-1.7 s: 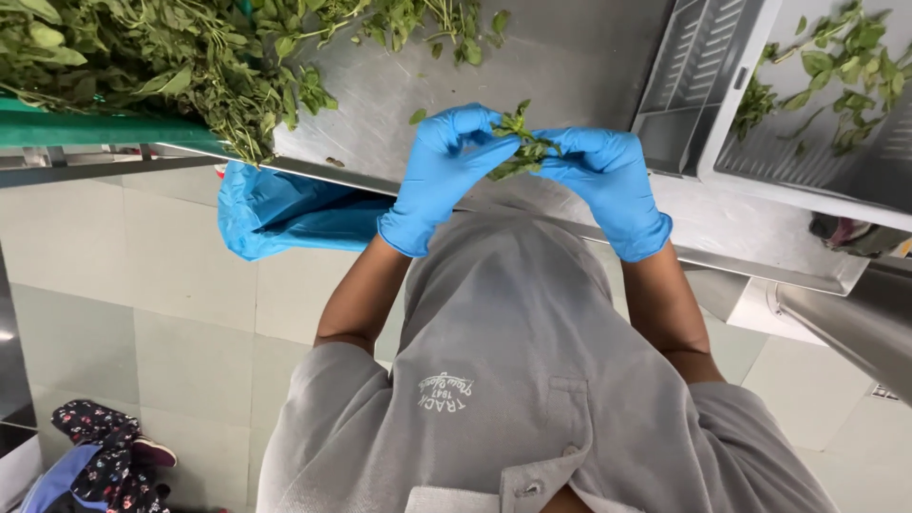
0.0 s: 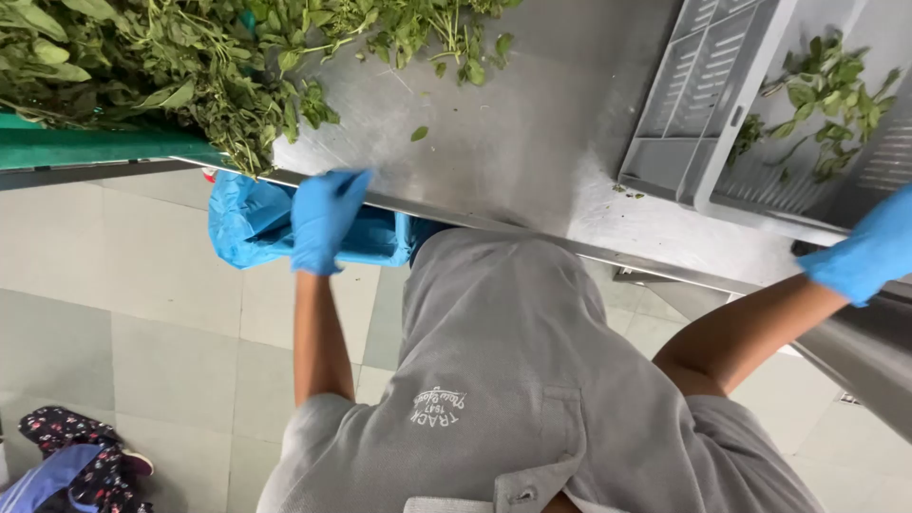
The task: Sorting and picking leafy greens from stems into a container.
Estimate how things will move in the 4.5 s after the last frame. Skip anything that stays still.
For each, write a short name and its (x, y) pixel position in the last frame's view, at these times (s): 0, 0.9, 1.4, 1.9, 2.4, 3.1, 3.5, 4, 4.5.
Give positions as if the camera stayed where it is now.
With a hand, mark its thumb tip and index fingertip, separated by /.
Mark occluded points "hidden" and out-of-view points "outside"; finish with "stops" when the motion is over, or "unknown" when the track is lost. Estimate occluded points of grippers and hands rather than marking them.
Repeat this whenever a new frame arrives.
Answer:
leafy green stem: hidden hidden hidden (507, 5) (534, 66) (530, 119) (535, 141) (607, 146) (606, 145)
left hand: (371, 179)/(362, 179) (545, 59)/(547, 50) (532, 15)/outside (504, 12)/outside (501, 62)/(506, 53) (477, 67)/(453, 17) (507, 134)/(520, 116) (391, 127)/(386, 115) (292, 184)/(278, 174)

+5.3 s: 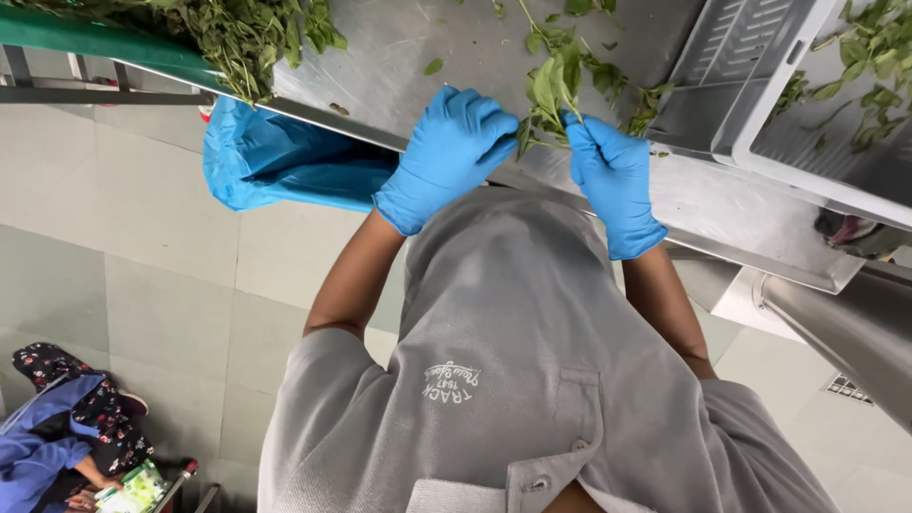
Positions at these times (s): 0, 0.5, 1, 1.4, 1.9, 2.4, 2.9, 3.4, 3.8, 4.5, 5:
leafy green stem: (551, 93) (479, 134) (575, 83) (547, 83) (614, 93) hidden hidden hidden hidden hidden hidden
left hand: (506, 144)/(505, 129) (395, 151)/(400, 136) (323, 164)/(296, 156) (484, 128)/(479, 84) (502, 88)/(511, 72) (468, 65)/(477, 57) (494, 87)/(493, 72) (462, 80)/(459, 68) (487, 63)/(486, 49) (473, 66)/(470, 56) (505, 40)/(501, 28)
right hand: (572, 130)/(562, 126) (528, 157)/(524, 148) (598, 105)/(599, 129) (566, 116)/(556, 120) (650, 143)/(634, 154) (640, 222)/(648, 217) (541, 168)/(545, 151) (624, 97)/(627, 89) (577, 78)/(582, 61) (605, 14)/(606, 8) outside

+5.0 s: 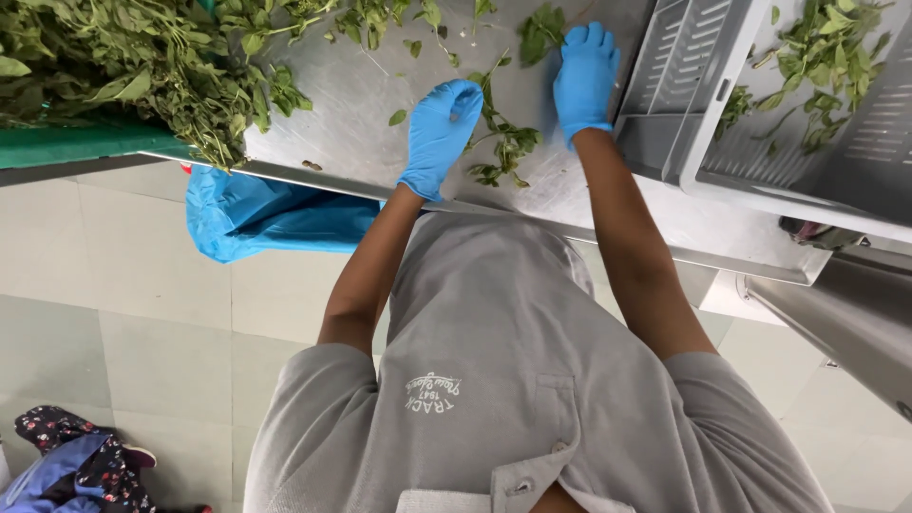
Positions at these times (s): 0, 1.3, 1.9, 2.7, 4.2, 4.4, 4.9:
handful of loose green leaves: (502, 140) (502, 140) (502, 140) (502, 140) (494, 156) (484, 144) (750, 219)
left hand: (478, 100)/(473, 89) (424, 93)/(419, 85) (493, 42)/outside (436, 68)/(430, 46) (453, 176)/(444, 127) (467, 185)/(469, 146) (667, 230)/(715, 191)
right hand: (572, 42)/(576, 40) outside outside (549, 59)/(552, 36) (493, 209)/(537, 148) (476, 197)/(500, 139) (691, 235)/(759, 212)

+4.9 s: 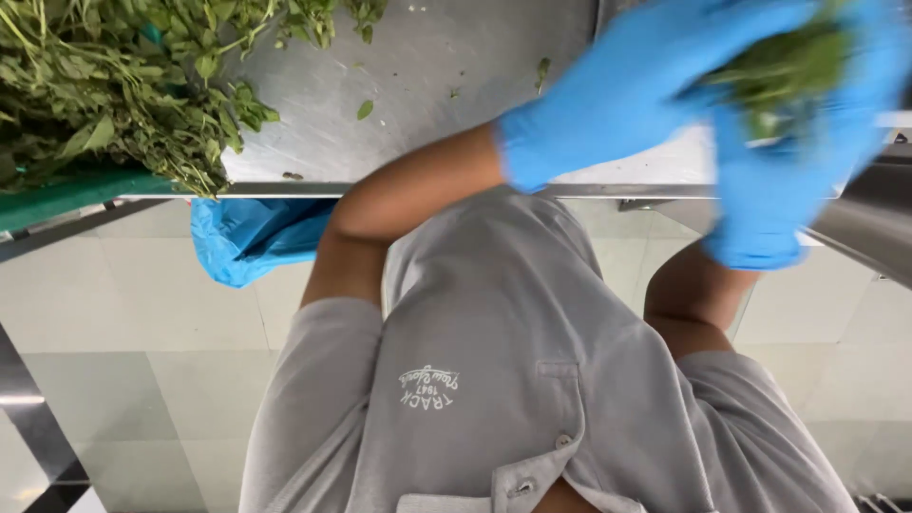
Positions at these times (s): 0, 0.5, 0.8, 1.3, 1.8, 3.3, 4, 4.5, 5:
small heap of leaf scraps: hidden hidden hidden hidden hidden (344, 109) (326, 89) (329, 81) (329, 81)
right hand: (711, 104)/(791, 45) (801, 55)/(886, 13) (560, 79)/(574, 46) (513, 11)/outside (449, 48)/outside (424, 109)/(412, 59) (499, 63)/(499, 30) (500, 52)/(497, 27) (523, 58)/(521, 39)

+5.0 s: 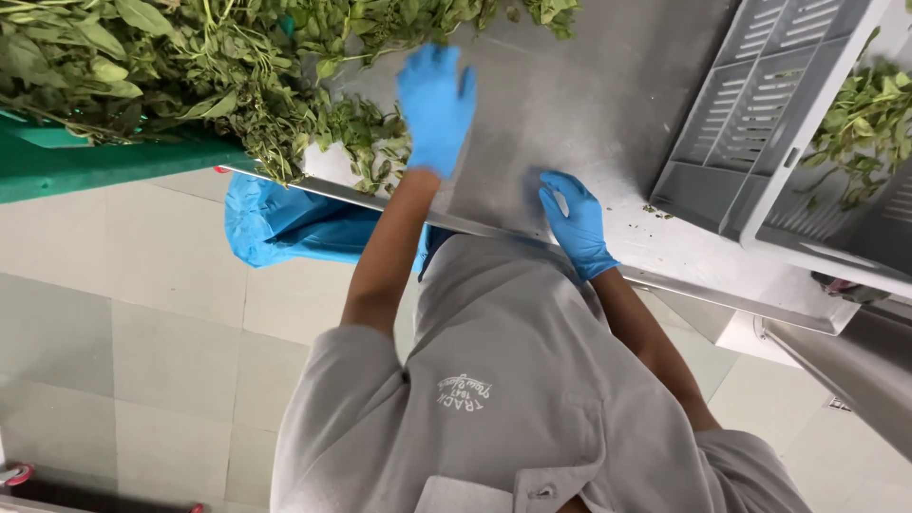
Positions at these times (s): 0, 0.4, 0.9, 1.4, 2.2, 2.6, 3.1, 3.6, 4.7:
small heap of leaf scraps: (366, 138) (366, 138) (374, 144) (382, 155) stops
broad-leaved green sprig: hidden hidden hidden hidden (326, 154) (368, 165) (509, 204) (822, 199) hidden
left hand: (467, 67)/(448, 48) (472, 65)/(468, 58) (386, 147)/(367, 133) (330, 180)/(322, 174) (338, 161)/(322, 156) (378, 194)/(365, 177) (472, 225)/(484, 206) (420, 184)/(431, 171) (581, 16)/(578, 1)
right hand: (543, 191)/(547, 176) (547, 187)/(550, 171) (501, 53)/(503, 27) (470, 116)/(489, 70) (487, 190)/(487, 164) (468, 203)/(463, 161) (529, 212)/(523, 199) (843, 233)/(838, 228) (461, 188)/(452, 161)

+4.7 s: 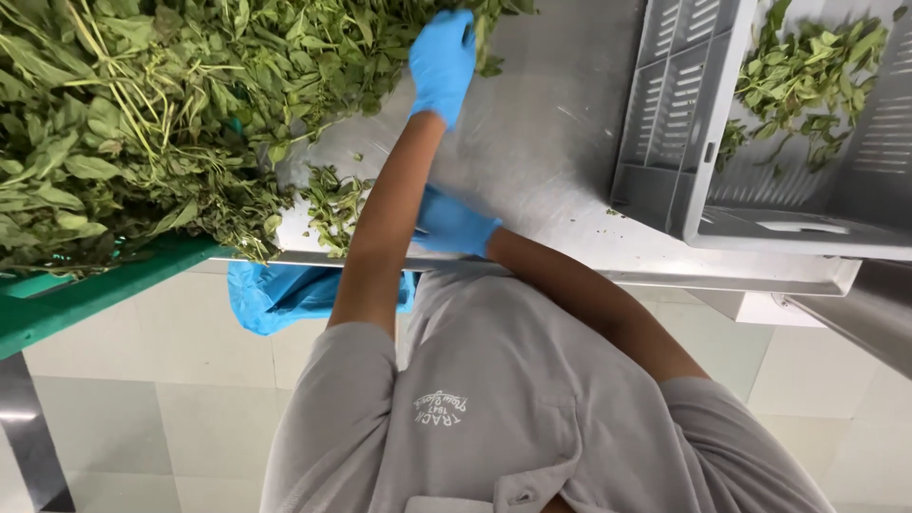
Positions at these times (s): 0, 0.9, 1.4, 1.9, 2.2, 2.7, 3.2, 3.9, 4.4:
short green sprig: hidden (401, 112) (562, 64) hidden hidden hidden hidden hidden hidden
long leafy sprig: hidden hidden (506, 129) (557, 174) (550, 197) (536, 244) (563, 243) (580, 255) (569, 358)
left hand: (472, 33)/(465, 21) (376, 120)/(398, 106) (547, 84)/(560, 54) (595, 152)/(594, 109) (507, 208)/(513, 190) (531, 241)/(539, 219) (545, 258)/(548, 221) (554, 253)/(554, 240) (553, 350)/(546, 336)

